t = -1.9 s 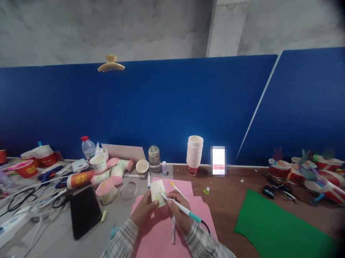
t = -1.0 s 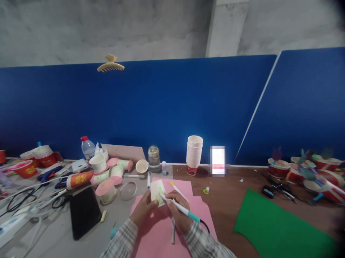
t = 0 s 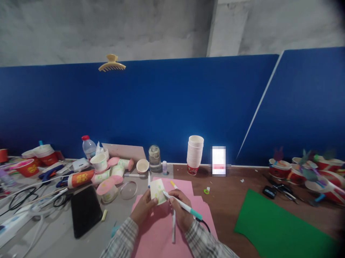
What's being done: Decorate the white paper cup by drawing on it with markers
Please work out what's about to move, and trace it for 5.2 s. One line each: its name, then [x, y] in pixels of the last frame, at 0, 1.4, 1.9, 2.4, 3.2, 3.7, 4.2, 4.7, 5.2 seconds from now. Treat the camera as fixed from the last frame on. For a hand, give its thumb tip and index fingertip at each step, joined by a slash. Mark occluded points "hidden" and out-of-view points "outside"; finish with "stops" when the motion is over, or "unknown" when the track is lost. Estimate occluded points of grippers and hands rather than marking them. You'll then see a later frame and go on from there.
white marker with teal cap: [184, 206] [184, 206] [183, 204] [183, 207] [184, 205] [181, 208] [180, 209] stops

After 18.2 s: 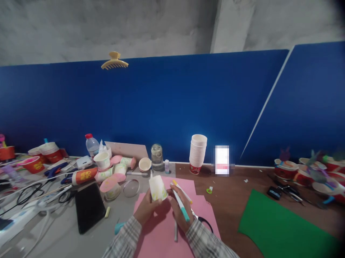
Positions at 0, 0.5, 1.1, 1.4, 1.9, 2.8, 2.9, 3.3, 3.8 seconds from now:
white marker with teal cap: [181, 204] [187, 207] [182, 208] stops
right hand: [170, 197]/[171, 186] [178, 197]/[172, 189] [172, 199]/[168, 192] [171, 200]/[168, 193] stops

